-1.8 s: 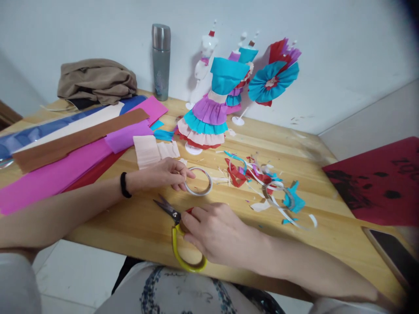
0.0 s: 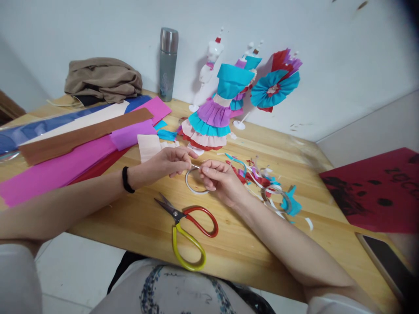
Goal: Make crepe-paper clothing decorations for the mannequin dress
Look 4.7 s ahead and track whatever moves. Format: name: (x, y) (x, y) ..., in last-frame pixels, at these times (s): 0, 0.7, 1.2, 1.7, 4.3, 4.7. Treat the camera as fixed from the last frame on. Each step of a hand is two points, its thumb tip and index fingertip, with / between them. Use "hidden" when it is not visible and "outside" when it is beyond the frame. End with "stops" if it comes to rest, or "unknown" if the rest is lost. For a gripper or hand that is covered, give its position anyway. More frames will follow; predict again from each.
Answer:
mini mannequin in purple, blue, pale pink and red tiered dress: (214, 112) (214, 112) (214, 112) (214, 112) (187, 154) (191, 157)
small strip of double-sided tape: (195, 167) (195, 164) (190, 151) (183, 146) hidden hidden
left hand: (192, 168)/(184, 173) (188, 164)/(185, 170) (183, 155)/(181, 160) (177, 148)/(174, 152) (162, 120)/(159, 129) (181, 143)/(173, 146)
right hand: (200, 168)/(202, 173) (198, 164)/(201, 169) (195, 149)/(199, 155) (193, 138)/(193, 150) (175, 127)/(180, 133) (189, 128)/(194, 132)

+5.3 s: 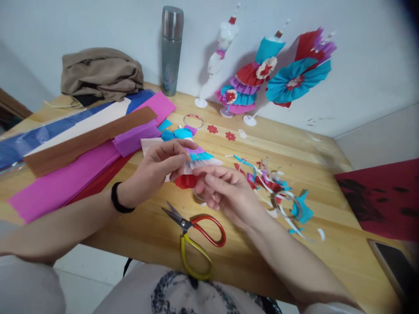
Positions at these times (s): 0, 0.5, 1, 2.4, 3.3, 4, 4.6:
small strip of double-sided tape: (192, 167) (199, 166) (201, 167) (204, 173) (180, 151) (175, 179) (178, 181)
left hand: (189, 157)/(183, 166) (195, 167)/(191, 176) (195, 167)/(192, 175) (196, 172)/(195, 177) (178, 148)/(183, 149) (169, 183)/(174, 188) (171, 181)/(174, 184)
right hand: (204, 173)/(195, 174) (212, 167)/(204, 163) (208, 166)/(209, 162) (210, 172)/(217, 162) (238, 163)/(243, 146) (190, 189)/(176, 171) (187, 183)/(174, 166)

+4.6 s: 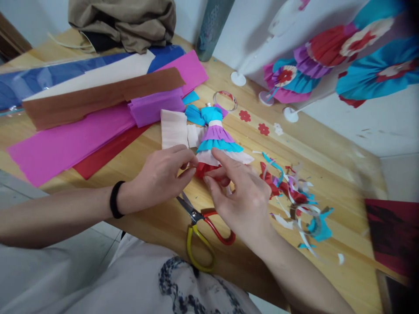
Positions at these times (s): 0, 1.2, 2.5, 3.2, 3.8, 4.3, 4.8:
left hand: (191, 166)/(194, 170) (194, 167)/(192, 176) (196, 171)/(192, 175) (199, 169)/(199, 179) (193, 171)/(192, 181) (194, 170)/(194, 179) (201, 170)/(202, 173)
right hand: (211, 174)/(204, 151) (213, 170)/(207, 152) (211, 171)/(205, 154) (211, 174)/(204, 154) (215, 177)/(205, 155) (221, 175)/(210, 160) (219, 180)/(211, 155)

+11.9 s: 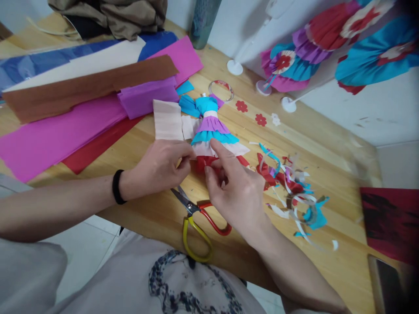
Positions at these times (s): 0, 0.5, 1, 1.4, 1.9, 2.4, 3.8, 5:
left hand: (185, 159)/(189, 166) (196, 167)/(190, 171) (189, 163)/(185, 172) (190, 164)/(186, 173) (188, 163)/(183, 172) (186, 162)/(183, 169) (185, 159)/(189, 164) (199, 163)/(192, 161)
right hand: (212, 167)/(207, 141) (207, 167)/(204, 147) (219, 165)/(209, 146) (213, 164)/(203, 165) (215, 167)/(206, 170) (217, 168)/(207, 170) (210, 165)/(203, 171) (225, 158)/(218, 162)

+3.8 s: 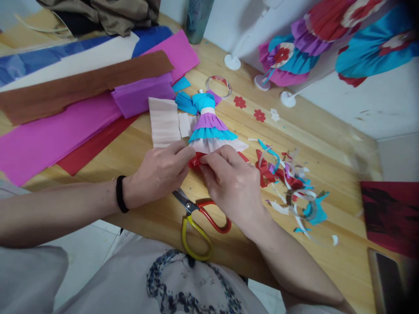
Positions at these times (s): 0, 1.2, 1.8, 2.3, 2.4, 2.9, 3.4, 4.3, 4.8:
left hand: (182, 157)/(187, 162) (196, 161)/(190, 159) (192, 163)/(184, 160) (182, 160)/(180, 165) (182, 160)/(180, 164) (182, 160)/(181, 164) (182, 159)/(183, 160) (185, 157)/(184, 164) (190, 157)/(187, 164)
right hand: (207, 163)/(201, 169) (222, 155)/(215, 160) (242, 159)/(237, 167) (214, 161)/(208, 165) (215, 162)/(210, 167) (215, 164)/(212, 170) (211, 166)/(206, 165) (207, 161)/(205, 168) (209, 166)/(203, 173)

